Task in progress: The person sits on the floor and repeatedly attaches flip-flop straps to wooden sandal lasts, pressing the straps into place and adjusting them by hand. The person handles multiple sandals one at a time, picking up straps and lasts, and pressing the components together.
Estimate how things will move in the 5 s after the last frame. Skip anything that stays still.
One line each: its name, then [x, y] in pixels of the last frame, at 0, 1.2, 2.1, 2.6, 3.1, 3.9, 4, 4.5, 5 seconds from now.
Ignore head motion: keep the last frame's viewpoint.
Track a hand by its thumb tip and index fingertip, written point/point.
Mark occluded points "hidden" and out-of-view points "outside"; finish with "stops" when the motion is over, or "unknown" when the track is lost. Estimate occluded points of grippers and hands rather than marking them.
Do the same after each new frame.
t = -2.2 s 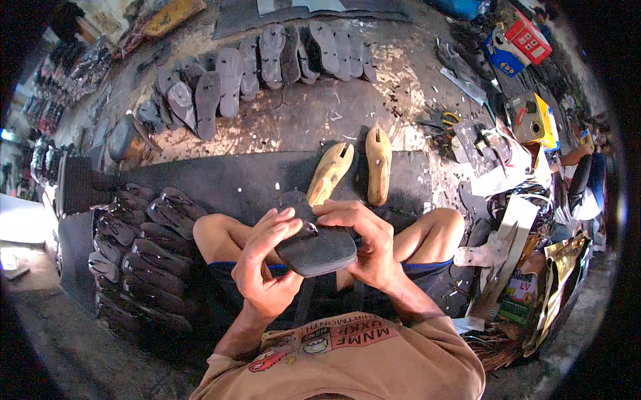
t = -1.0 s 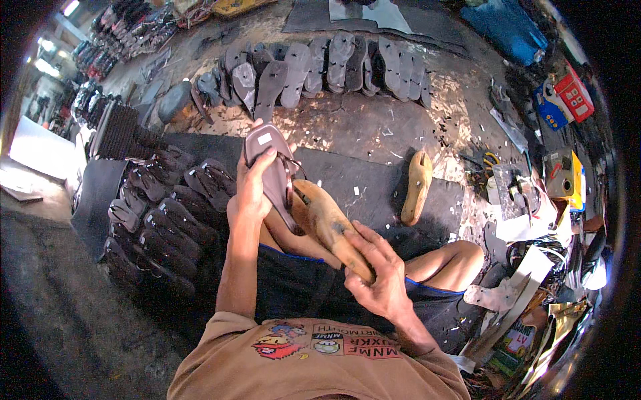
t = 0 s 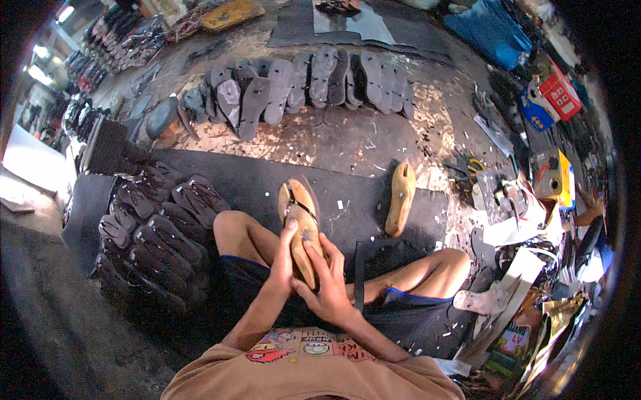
wooden shoe last: [302, 228] [365, 243] [350, 218] [360, 198] stops
brown flip-flop with white sticker: [303, 215] [341, 234] [278, 187] [288, 266] hidden hidden hidden hidden hidden
brown flip-flop with white sticker: [409, 100] [409, 100] [409, 100] [409, 100] [409, 100] [409, 100] [406, 97] [406, 128] [442, 139]
bunch of grey-soled flip-flops: [351, 78] [351, 78] [351, 78] [351, 78] [351, 78] [351, 78] [346, 83] [342, 111] [348, 139]
left hand: [285, 221]/[304, 220] [325, 253]/[329, 260] [261, 211]/[255, 204] [266, 298]/[262, 284] [200, 345]/[206, 342] [300, 110]/[303, 114] [305, 95]/[304, 104] [313, 134]/[304, 134] [263, 180]/[249, 166]
right hand: [302, 278]/[312, 244] [370, 287]/[347, 257] [342, 242]/[368, 212] [315, 275]/[308, 227] [333, 206]/[329, 190] [400, 84]/[388, 88] [397, 88]/[386, 89] [398, 120]/[387, 124] [427, 169]/[436, 156]

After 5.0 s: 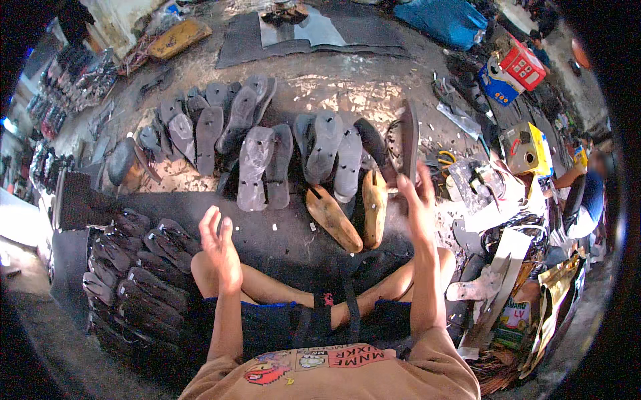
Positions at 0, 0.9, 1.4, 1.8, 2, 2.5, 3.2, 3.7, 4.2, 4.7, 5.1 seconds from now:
wooden shoe last: [375, 208] [375, 208] [375, 208] [375, 208] [377, 205] [315, 271] [285, 253] [282, 292] [315, 299] [326, 273] [298, 291]
brown flip-flop with white sticker: [410, 142] [333, 298] [335, 291] [268, 251] [274, 239] [217, 232] [268, 241] [294, 271] [324, 265] [305, 253] [268, 272]
left hand: [231, 218]/[214, 205] [322, 304]/[334, 308] [330, 303]/[333, 289] [259, 234]/[263, 204] [242, 212]/[258, 186] [190, 230]/[165, 206] [256, 220]/[251, 196] [253, 285]/[285, 276] [312, 328]/[310, 272] [300, 281]/[299, 282] [302, 307]/[314, 303]
right hand: [398, 180]/[406, 162] [355, 305]/[350, 285] [346, 307]/[340, 266] [365, 217]/[387, 197] [367, 225]/[387, 206] [348, 285]/[333, 276] [307, 294]/[315, 264] [313, 288]/[301, 292] [316, 318]/[304, 301] [323, 331]/[332, 275] [308, 371]/[323, 283]

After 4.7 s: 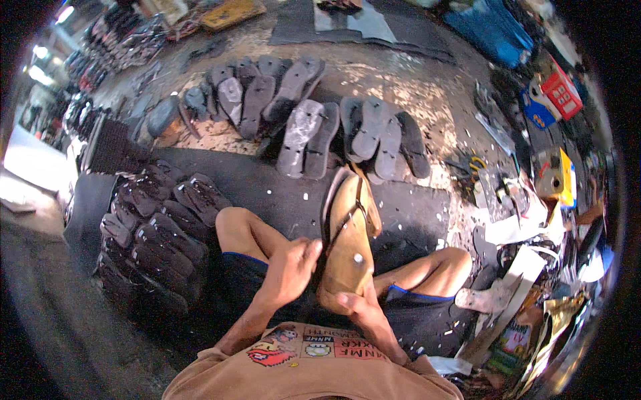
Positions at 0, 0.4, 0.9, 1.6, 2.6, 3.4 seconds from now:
wooden shoe last: [348, 245] [314, 260] [312, 227] [356, 191] stops
brown flip-flop with white sticker: [332, 220] [292, 233] [297, 212] [348, 250] [213, 172] [213, 172]
brown flip-flop with white sticker: hidden hidden hidden hidden [327, 193] [330, 254]
left hand: [323, 244]/[321, 248] [316, 279]/[329, 277] [289, 230]/[319, 222] [344, 301]/[368, 274] [274, 221]/[250, 180] [320, 266]/[330, 251]
right hand: [334, 298]/[352, 248] [313, 333]/[345, 248] [309, 274]/[348, 217] [345, 226]/[354, 165] [377, 221]/[374, 216] [345, 265]/[339, 234]

